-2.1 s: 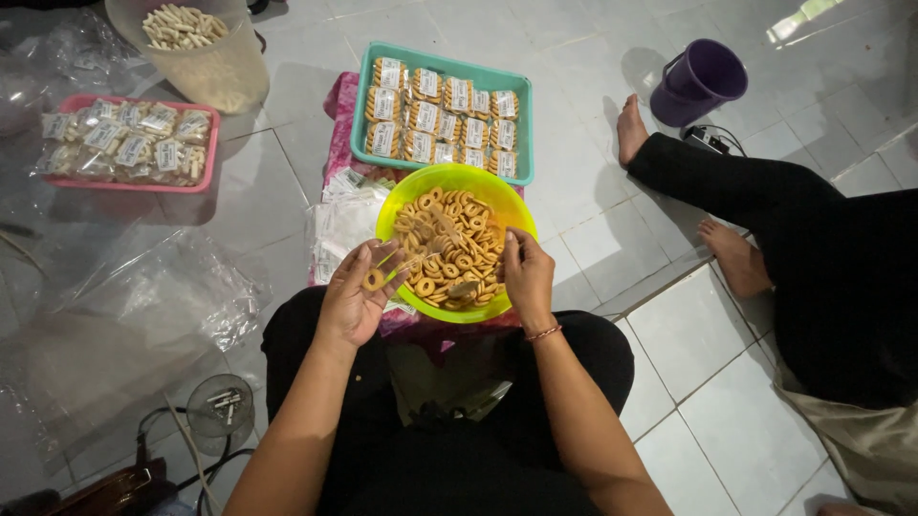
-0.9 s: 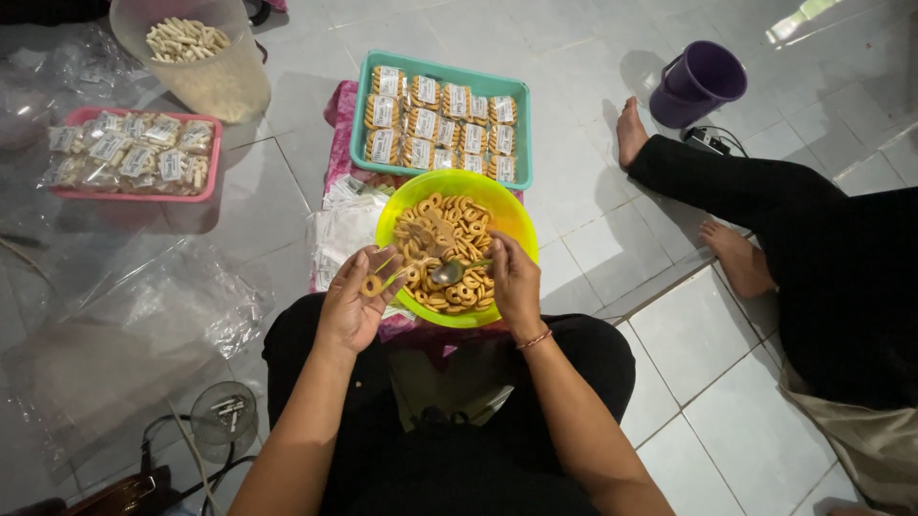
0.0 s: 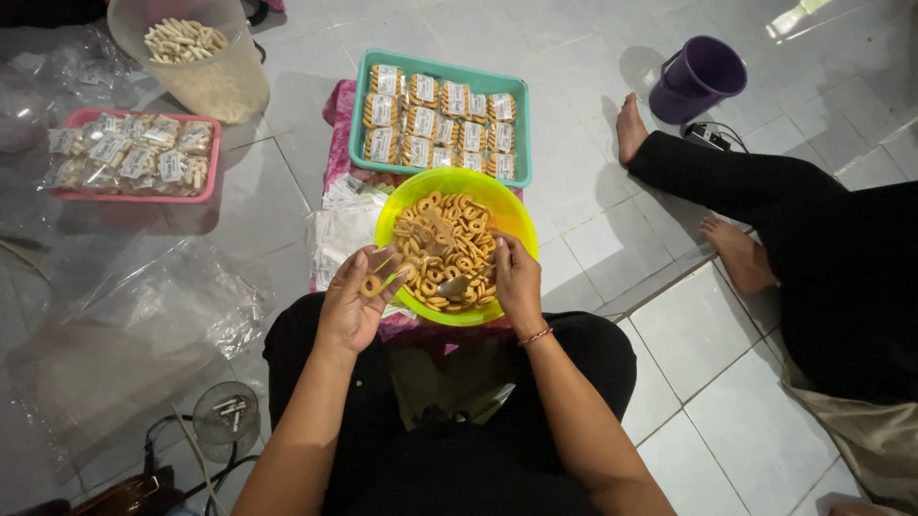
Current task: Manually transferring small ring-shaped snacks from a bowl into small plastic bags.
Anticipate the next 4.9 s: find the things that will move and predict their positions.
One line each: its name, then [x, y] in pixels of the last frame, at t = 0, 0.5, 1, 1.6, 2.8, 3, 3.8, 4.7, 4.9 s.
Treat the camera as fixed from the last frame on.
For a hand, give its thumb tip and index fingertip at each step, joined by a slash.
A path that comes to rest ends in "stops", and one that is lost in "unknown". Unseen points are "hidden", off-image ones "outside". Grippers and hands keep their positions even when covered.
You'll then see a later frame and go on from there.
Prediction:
metal spoon: [463, 284] [456, 278] [479, 246] [490, 186] [422, 196] [443, 178] [436, 184] [436, 188] [430, 196]
small clear plastic bag with ring snacks: [389, 272] [388, 271] [375, 261] [384, 250] [398, 228] stops
ring-shaped snack: hidden [427, 286] [441, 252] [449, 187] [388, 217] [392, 207] [372, 213] [367, 216] [366, 221]
left hand: [358, 260]/[368, 248] [359, 258]/[370, 247] [344, 248]/[354, 235] [351, 240]/[362, 233] [377, 234]/[382, 225] [392, 231]/[388, 211] [392, 236]/[386, 216] [380, 229]/[383, 218] [384, 229]/[388, 218]
right hand: [504, 242]/[495, 237] [501, 243]/[490, 243] [544, 217]/[526, 214] [567, 145]/[543, 140] [472, 207]/[457, 186] [508, 181]/[499, 158] [510, 177]/[492, 161] [509, 176]/[490, 163] [497, 184]/[479, 172]

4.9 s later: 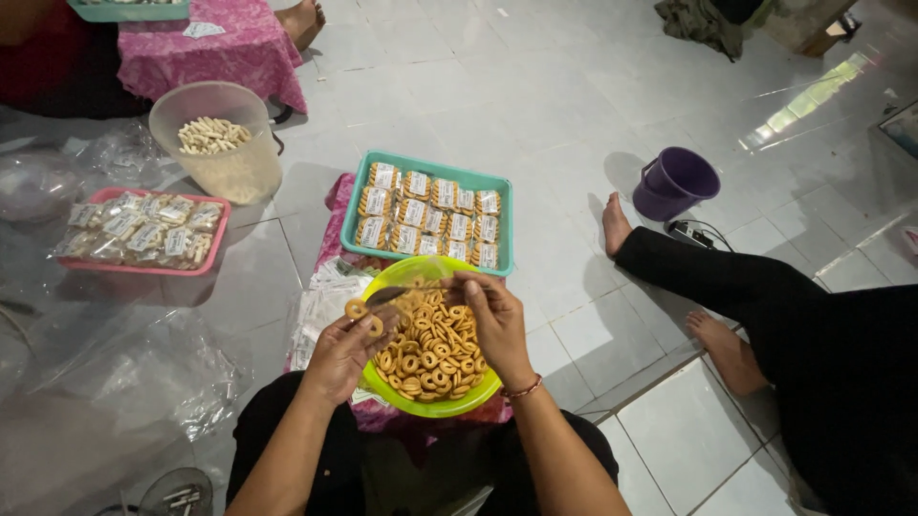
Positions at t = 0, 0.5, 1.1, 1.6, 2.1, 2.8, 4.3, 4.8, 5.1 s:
metal spoon: [410, 291] [413, 287] [415, 286] [437, 281] [479, 259] [452, 282] [469, 259] [425, 287] [387, 306]
small clear plastic bag with ring snacks: [384, 312] [385, 311] [384, 309] [381, 309] [374, 309] [335, 338] [353, 324] stops
ring-shaped snack: [354, 310] [354, 308] [353, 306] [350, 306] [340, 306] [305, 332] [321, 321] stops
ring-shaped snack: hidden hidden hidden hidden hidden hidden [427, 255] [384, 291] [347, 318]
left hand: [370, 318]/[375, 307] [367, 318]/[375, 304] [365, 315]/[373, 308] [359, 316]/[371, 302] [349, 317]/[359, 302] [314, 344]/[326, 323] [332, 332]/[344, 314] stops
right hand: [470, 283]/[455, 272] [473, 280]/[456, 271] [474, 279]/[456, 268] [507, 267]/[487, 258] [558, 252]/[541, 243] [484, 260]/[477, 256] [535, 240]/[520, 234] [481, 262]/[466, 253] [436, 291]/[419, 277]

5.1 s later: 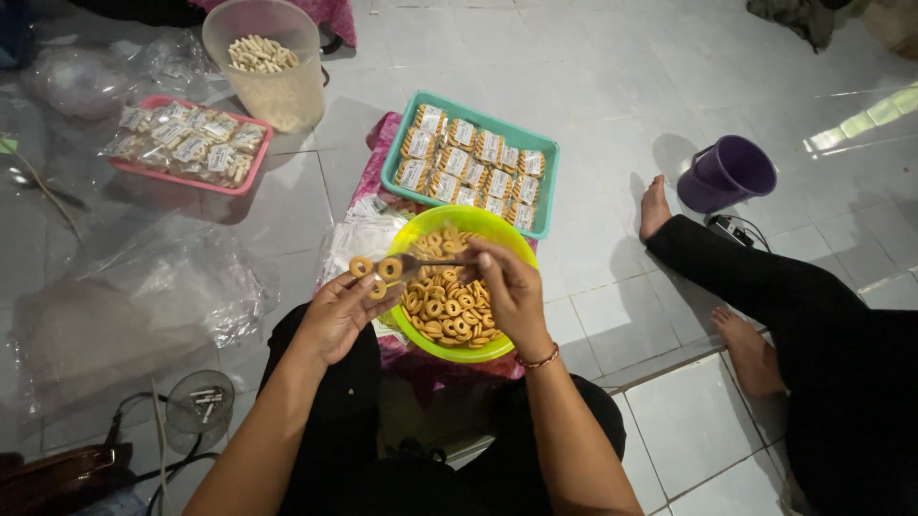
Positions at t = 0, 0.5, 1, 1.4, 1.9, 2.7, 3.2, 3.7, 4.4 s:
metal spoon: [430, 262] [430, 257] [431, 252] [430, 257] [504, 218] [472, 239] [466, 241] [480, 244] [509, 219]
right hand: [483, 255]/[468, 238] [493, 255]/[477, 240] [498, 254]/[482, 241] [500, 253]/[484, 240] [599, 224]/[583, 213] [517, 229]/[511, 223] [518, 233]/[509, 229] [503, 232]/[497, 229] [576, 225]/[566, 210]

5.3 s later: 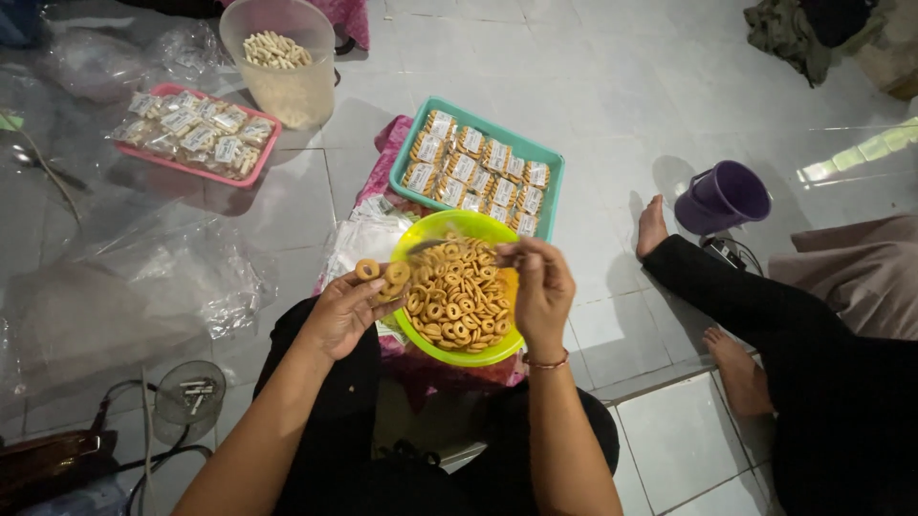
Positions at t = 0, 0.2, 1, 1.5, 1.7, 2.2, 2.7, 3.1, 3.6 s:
metal spoon: [452, 245] [459, 256] [443, 242] [435, 247] [450, 238] [438, 245] [434, 259] [447, 271] [465, 259]
small clear plastic bag with ring snacks: [396, 272] [398, 273] [393, 271] [392, 271] [391, 270] [392, 271] [401, 277] [412, 279] [422, 284]
ring-shaped snack: [367, 269] [369, 269] [368, 271] [366, 272] [366, 272] [365, 273] [380, 284] [392, 286] [398, 293]
ring-shaped snack: [397, 272] [399, 273] [387, 260] [386, 262] [386, 260] [386, 261] [397, 271] [412, 275] [423, 288]
left hand: [379, 283]/[387, 269] [379, 282]/[389, 269] [381, 283]/[386, 271] [381, 283]/[385, 273] [380, 282]/[383, 271] [381, 281]/[384, 273] [394, 291]/[393, 281] [407, 296]/[410, 283] [408, 305]/[415, 290]
right hand: [533, 253]/[518, 234] [548, 252]/[538, 228] [528, 249]/[508, 235] [515, 253]/[495, 240] [537, 250]/[518, 235] [520, 252]/[499, 239] [508, 253]/[487, 242] [501, 261]/[487, 243] [559, 260]/[547, 238]

